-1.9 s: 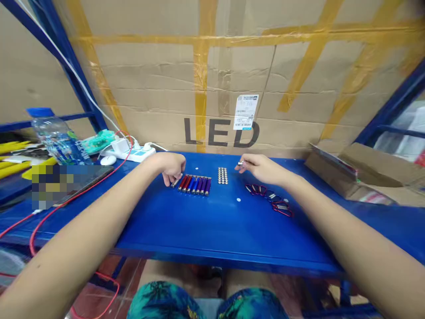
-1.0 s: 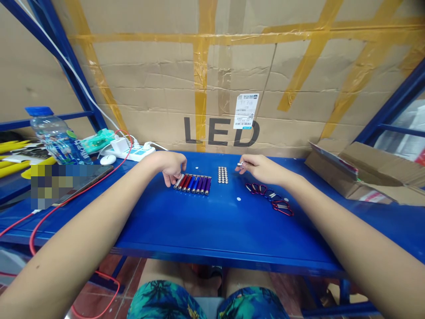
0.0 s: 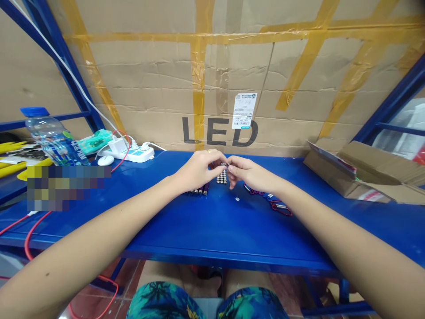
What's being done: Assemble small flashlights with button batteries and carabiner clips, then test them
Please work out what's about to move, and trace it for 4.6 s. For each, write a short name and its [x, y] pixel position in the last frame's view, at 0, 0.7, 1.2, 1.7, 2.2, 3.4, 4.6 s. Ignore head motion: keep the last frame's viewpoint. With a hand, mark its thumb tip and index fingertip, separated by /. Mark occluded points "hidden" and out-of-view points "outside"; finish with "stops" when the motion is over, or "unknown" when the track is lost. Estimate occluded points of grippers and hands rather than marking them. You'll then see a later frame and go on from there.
silver carabiner clip: [227, 166] [227, 164] [228, 161] [228, 160] [244, 152] [247, 157] [236, 170]
left hand: [224, 167]/[227, 167] [222, 166]/[224, 167] [226, 166]/[227, 168] [225, 167]/[227, 170] [206, 154]/[205, 152] [177, 172]/[179, 175] [214, 165]/[217, 167]
right hand: [225, 168]/[228, 173] [227, 167]/[220, 170] [229, 163]/[220, 161] [228, 165]/[224, 161] [246, 154]/[238, 151] [249, 158]/[242, 157] [230, 168]/[227, 164]

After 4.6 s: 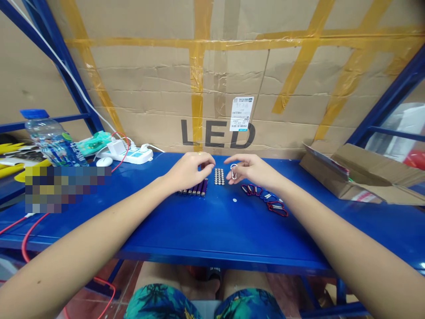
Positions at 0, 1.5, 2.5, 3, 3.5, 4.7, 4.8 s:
silver carabiner clip: [234, 171] [227, 171] [277, 217] stops
left hand: [212, 167]/[215, 168] [223, 171]/[223, 174] [194, 144]/[197, 150] [193, 144]/[195, 149] [191, 143]/[194, 148] [182, 160]/[171, 161] [184, 161]/[173, 161]
right hand: [228, 170]/[225, 166] [227, 173]/[228, 176] [284, 217]/[285, 222] [283, 216]/[283, 222] [281, 213]/[281, 219] [263, 168]/[267, 173] [265, 169]/[269, 173]

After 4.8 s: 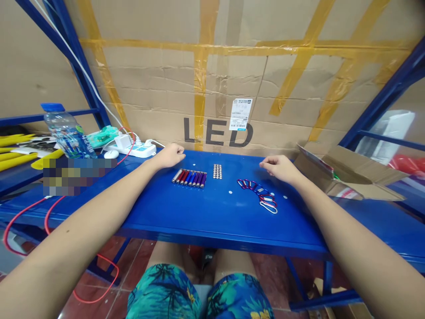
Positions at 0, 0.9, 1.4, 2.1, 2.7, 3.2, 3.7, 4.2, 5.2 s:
purple flashlight body: [203, 180] [203, 180] [203, 180] [204, 183] [212, 186] [213, 184] [224, 194] [240, 185] [232, 186]
left hand: [186, 156]/[176, 155] [186, 155]/[180, 156] [205, 167]/[206, 168] [208, 176]/[206, 178] [208, 169]/[210, 170] [207, 170]/[209, 171] [215, 173]/[220, 178] [214, 176]/[221, 182] [213, 180]/[214, 184]
right hand: [259, 165]/[263, 170] [258, 167]/[261, 171] [256, 167]/[260, 172] [254, 167]/[259, 172] [244, 169]/[244, 173] [211, 197]/[210, 194] [232, 197]/[233, 196] [247, 189]/[240, 188] [231, 190]/[231, 188]

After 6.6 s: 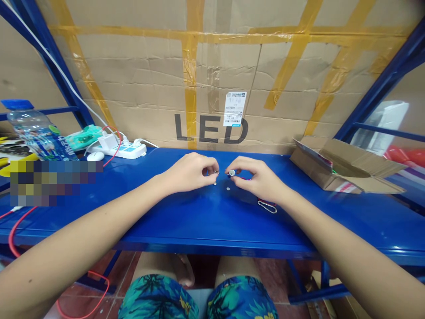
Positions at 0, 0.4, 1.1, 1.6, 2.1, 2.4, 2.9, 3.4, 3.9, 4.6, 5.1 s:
purple flashlight body: [230, 174] [231, 176] [232, 177] [233, 176] [234, 172] [236, 175] [236, 172] hidden hidden hidden [236, 183]
button battery: [217, 173] [229, 174] [230, 176] [232, 177] hidden hidden hidden hidden hidden hidden hidden
left hand: [215, 175]/[218, 175] [227, 176]/[231, 175] [229, 178]/[232, 177] [231, 181]/[231, 179] [230, 182]/[228, 180] [231, 185]/[228, 183] [229, 179]/[233, 180] [231, 182]/[232, 181] [235, 191]/[232, 189] [234, 185]/[235, 185] [234, 187]/[231, 183]
right hand: [234, 177]/[227, 177] [234, 178]/[229, 179] [232, 180]/[229, 180] [233, 178]/[229, 180] [234, 175]/[230, 173] [235, 174]/[235, 174] [236, 173]/[229, 172] [233, 184]/[231, 180] [234, 186]/[232, 191] [237, 184]/[232, 187] [234, 185]/[230, 185]

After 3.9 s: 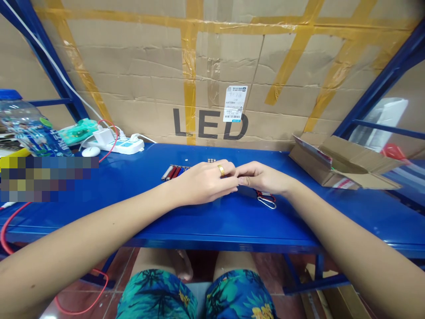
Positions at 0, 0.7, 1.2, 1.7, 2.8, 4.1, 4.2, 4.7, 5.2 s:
button battery: [214, 180] [214, 180] [214, 180] [214, 180] [224, 174] hidden hidden hidden hidden
left hand: [235, 187]/[232, 185] [234, 181]/[235, 181] [234, 183]/[230, 179] [219, 167]/[222, 168] [223, 174]/[221, 174] [209, 176]/[211, 183] [208, 176]/[211, 183] [217, 195]/[216, 197] [218, 185]/[221, 187]
right hand: [234, 182]/[232, 187] [237, 179]/[232, 183] [234, 180]/[230, 181] [233, 177]/[233, 174] [231, 184]/[231, 180] stops

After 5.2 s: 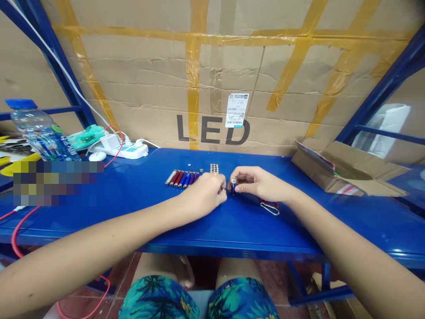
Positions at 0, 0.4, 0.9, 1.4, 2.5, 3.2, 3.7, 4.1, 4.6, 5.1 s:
purple flashlight body: [233, 187] [233, 187] [232, 183] [221, 179] [208, 154] [216, 167] [216, 173] [218, 174] [221, 169] [220, 171]
small flashlight end cap: hidden hidden hidden hidden [226, 158] [223, 166] [225, 171] stops
left hand: [220, 191]/[223, 192] [230, 181]/[233, 183] [230, 182]/[230, 176] [227, 170]/[225, 172] [210, 154]/[214, 155] [221, 164]/[219, 177] [223, 172]/[221, 177] [220, 173]/[220, 177] [221, 167]/[220, 176] [219, 173]/[221, 176]
right hand: [233, 190]/[233, 185] [233, 189]/[233, 185] [232, 187]/[233, 181] [222, 180]/[226, 176] [227, 155]/[228, 158] [224, 165]/[225, 168] [229, 170]/[230, 180] [225, 171]/[232, 179] stops

